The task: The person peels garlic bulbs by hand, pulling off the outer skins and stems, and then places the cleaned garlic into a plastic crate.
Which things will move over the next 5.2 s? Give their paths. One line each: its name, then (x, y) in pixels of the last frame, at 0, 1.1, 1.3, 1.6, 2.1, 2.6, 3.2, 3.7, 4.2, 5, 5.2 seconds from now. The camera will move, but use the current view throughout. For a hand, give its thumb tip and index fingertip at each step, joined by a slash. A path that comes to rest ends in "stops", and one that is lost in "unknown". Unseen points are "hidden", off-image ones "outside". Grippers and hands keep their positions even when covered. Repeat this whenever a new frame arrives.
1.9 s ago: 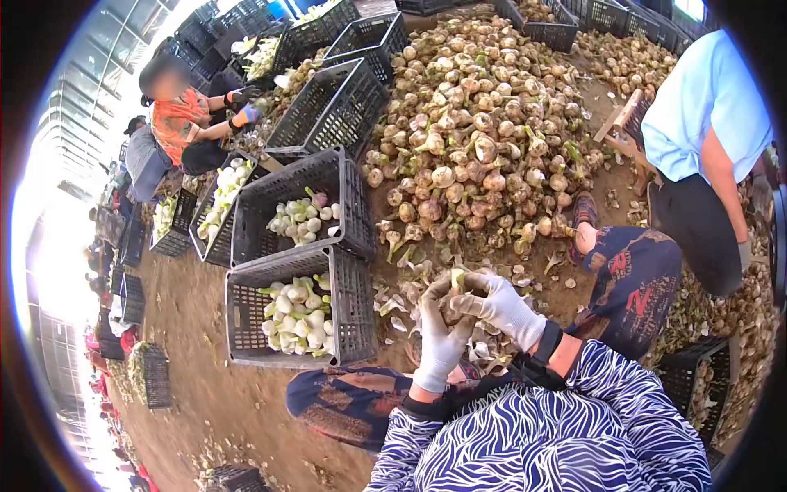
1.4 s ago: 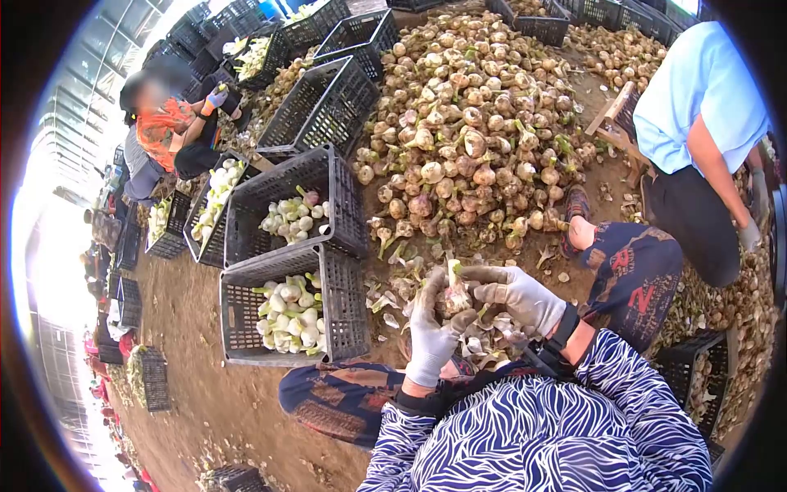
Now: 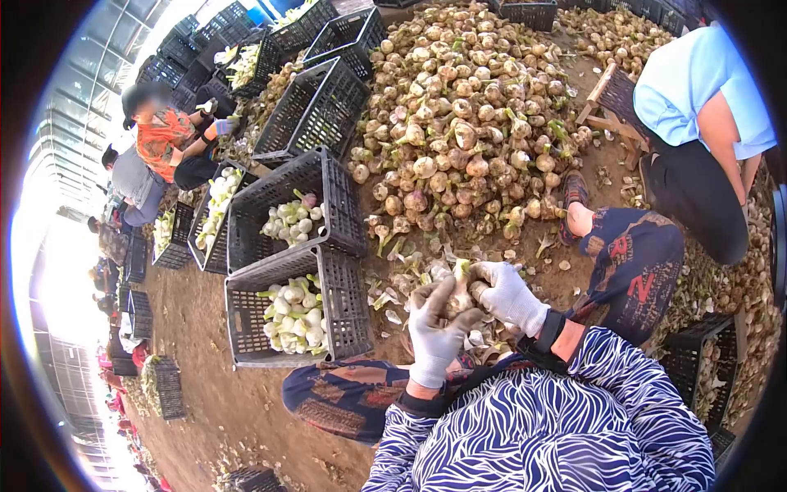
garlic bulb: (460, 299) (477, 323) (481, 324) (443, 285) (451, 283) (464, 237) hidden hidden hidden hidden hidden
garlic bulb: (515, 216) (515, 216) (515, 216) (515, 216) (515, 216) (515, 216) (515, 216) (500, 225) (425, 273) (431, 294) (422, 289)
left hand: (468, 306)/(452, 279) (461, 311)/(477, 304) (456, 308)/(478, 299) (414, 284)/(442, 271) (424, 290)/(430, 280) (457, 326)/(454, 316) (469, 312)/(468, 309) (473, 293)/(466, 282) (439, 282)/(418, 260) (446, 299)/(412, 275) (412, 290)/(414, 274)
right hand: (473, 285)/(465, 280) (459, 260)/(450, 262) (453, 290)/(449, 279) (476, 294)/(463, 249) (460, 259)/(461, 265) (481, 220)/(474, 232) (486, 234)/(502, 227) (500, 226)/(501, 216) (441, 274)/(437, 259) (439, 277)/(437, 277) (440, 278)/(438, 278)

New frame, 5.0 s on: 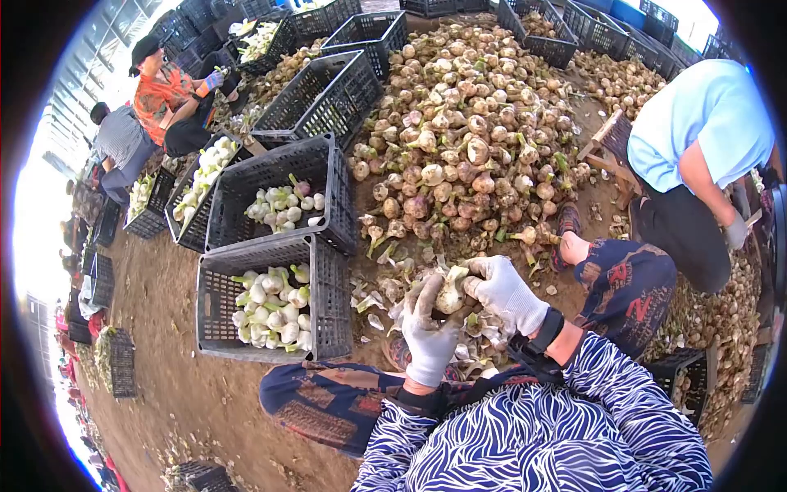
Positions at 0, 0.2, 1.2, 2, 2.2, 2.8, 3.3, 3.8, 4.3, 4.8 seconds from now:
garlic bulb: (449, 296) (439, 291) (477, 342) (451, 254) (449, 248) (361, 232) hidden hidden hidden hidden
garlic bulb: hidden hidden hidden hidden hidden hidden (500, 220) (450, 261) (436, 297) (437, 298)
left hand: (461, 304)/(433, 275) (431, 291)/(428, 276) (473, 312)/(501, 320) (455, 297)/(468, 308) (458, 303)/(444, 299) (415, 289)/(420, 289) (429, 282)/(421, 274) (447, 281)/(430, 266) (453, 305)/(433, 281) (449, 303)/(423, 276)
right hand: (460, 281)/(454, 281) (458, 283)/(453, 283) (484, 284)/(470, 277) (470, 243)/(465, 239) (469, 239)/(461, 239) (376, 219)/(374, 224) (490, 216)/(491, 215) (454, 251)/(454, 252) (434, 298)/(437, 284) (451, 290)/(444, 280)

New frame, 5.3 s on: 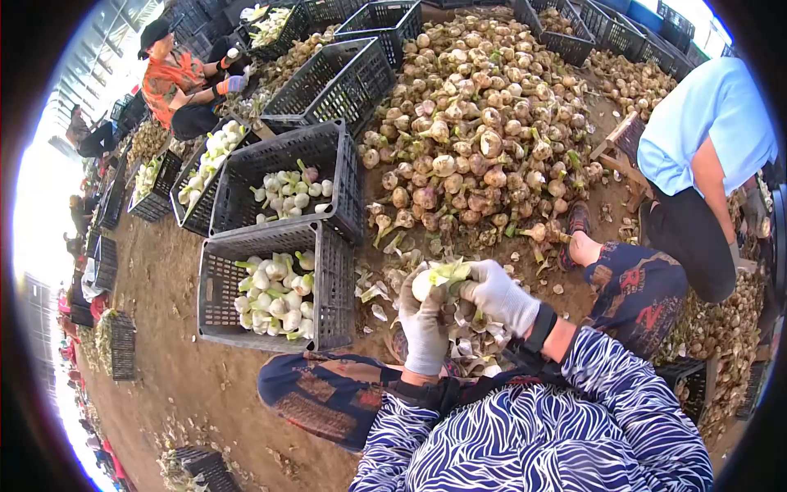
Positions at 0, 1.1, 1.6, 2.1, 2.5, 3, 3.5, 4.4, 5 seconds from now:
garlic bulb: (428, 285) (471, 282) (480, 295) (471, 262) (430, 287) (386, 192) hidden hidden hidden
garlic bulb: (537, 231) (537, 231) (537, 231) (537, 231) (537, 231) (540, 228) (495, 247) (454, 283) (468, 300)
left hand: (428, 284)/(428, 271) (460, 297)/(455, 271) (460, 290)/(459, 282) (470, 309)/(456, 281) (410, 276)/(437, 276) (396, 220)/(410, 222) (474, 272)/(454, 258) (471, 285)/(434, 256) (453, 283)/(471, 292)
right hand: (453, 282)/(447, 281) (479, 300)/(469, 266) (487, 305)/(479, 277) (477, 276)/(468, 256) (487, 297)/(479, 289) (540, 240)/(541, 226) (494, 235)/(497, 237) (466, 271)/(459, 265) (483, 266)/(479, 262)

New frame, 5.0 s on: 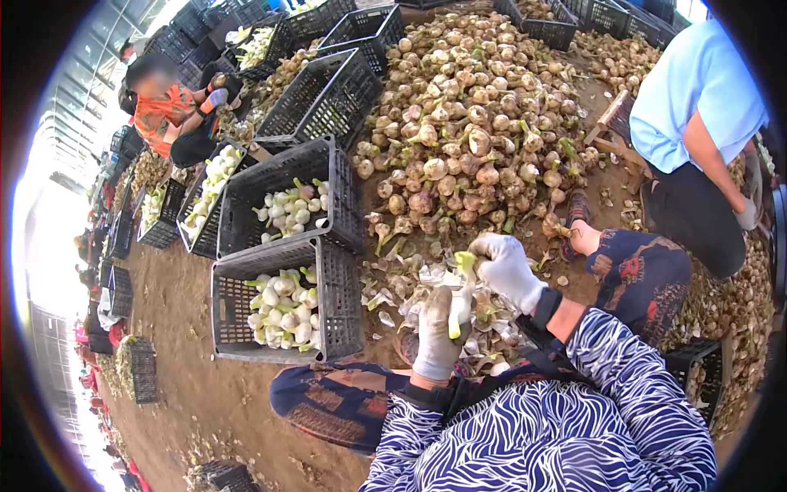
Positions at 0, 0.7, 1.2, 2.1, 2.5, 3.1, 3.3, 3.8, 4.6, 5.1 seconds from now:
garlic bulb: (457, 305) (436, 298) (333, 196) hidden hidden hidden hidden hidden hidden hidden
garlic bulb: (552, 225) (552, 225) (552, 225) (472, 273) (431, 296) (437, 289) (433, 288) (437, 303) (445, 308) (452, 297)
left hand: (440, 290)/(460, 297) (423, 284)/(449, 285) (427, 293)/(442, 289) (484, 282)/(452, 255) (457, 298)/(414, 273) (410, 285)/(442, 276) (404, 279)/(442, 272) (405, 291)/(440, 282) (416, 303)/(442, 290) (442, 303)/(450, 274)
right hand: (471, 269)/(466, 266) (470, 306)/(445, 284) (379, 193)/(369, 198) (498, 261)/(485, 250) (431, 285)/(433, 272) (460, 277)/(451, 268) (458, 282)/(451, 273) (470, 281)/(463, 233) (436, 268)/(431, 258) (469, 254)/(460, 225)

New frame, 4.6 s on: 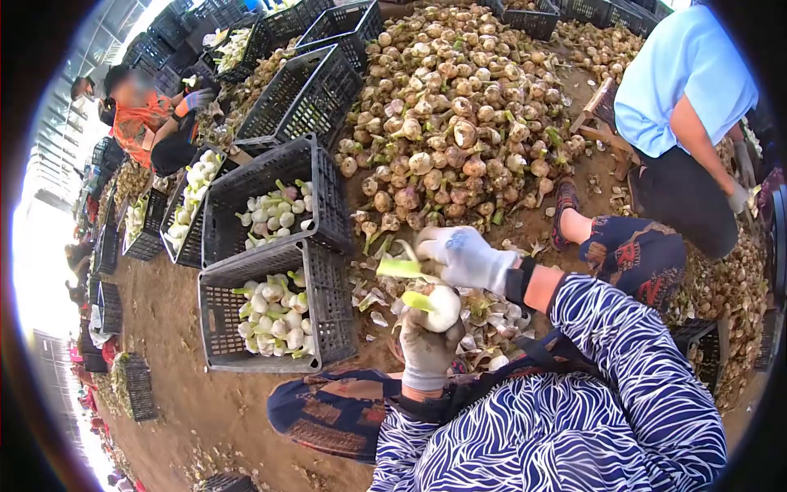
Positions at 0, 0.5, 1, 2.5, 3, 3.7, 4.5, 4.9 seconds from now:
garlic bulb: (440, 307) (444, 297) (450, 276) hidden hidden hidden hidden hidden
garlic bulb: hidden hidden hidden (446, 163) (424, 227) (440, 294) (427, 283) (441, 292)
left hand: (411, 305)/(436, 289) (439, 304)/(444, 273) (439, 289)/(441, 282) (446, 281)/(442, 276) (423, 259)/(413, 252) (461, 301)/(418, 285) (409, 277)/(419, 267) (414, 280)/(435, 272)
right hand: (428, 266)/(423, 257) (463, 251)/(452, 221) (476, 311)/(451, 302) (435, 183)/(438, 156) (422, 235)/(424, 209) (457, 281)/(447, 276) (455, 272)/(445, 270) (455, 292)/(447, 293)

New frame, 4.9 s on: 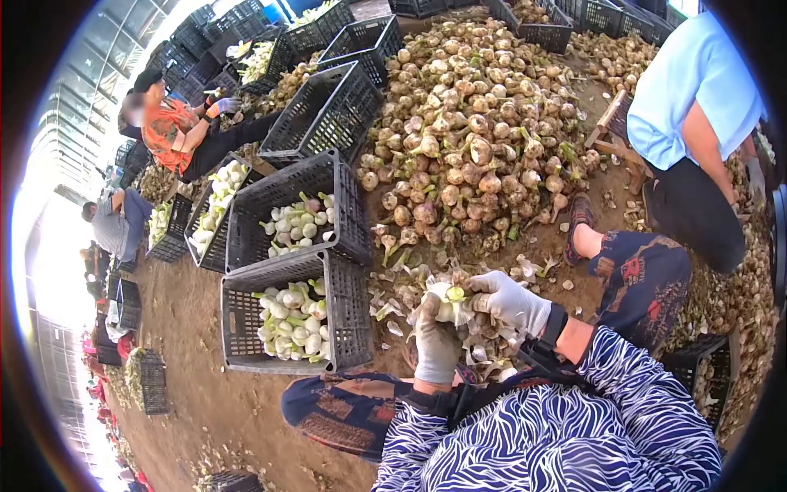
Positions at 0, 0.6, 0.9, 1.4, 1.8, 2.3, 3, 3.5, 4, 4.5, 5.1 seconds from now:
garlic bulb: (450, 303) (458, 317) (465, 316) (478, 326) (446, 310) (485, 334) (423, 256) (408, 273) (405, 282) (410, 281) (371, 239)
left hand: (426, 291)/(446, 285) (441, 313)/(463, 303) (440, 318)/(475, 306) (451, 315)/(484, 308) (429, 301)/(463, 298) (467, 319)/(489, 309) (441, 292)/(455, 294) (402, 287)/(408, 281) (395, 296)/(402, 290) (399, 294)/(403, 289) (456, 304)/(460, 301)
right hand: (463, 304)/(456, 304) (465, 255)/(456, 258) (452, 265)/(441, 253) (439, 293)/(438, 271) (468, 313)/(461, 294) (451, 290)/(440, 276) (449, 227)/(439, 234) (415, 275)/(409, 266) (416, 288)/(407, 277) (420, 298)/(411, 286) (400, 216)/(387, 220)

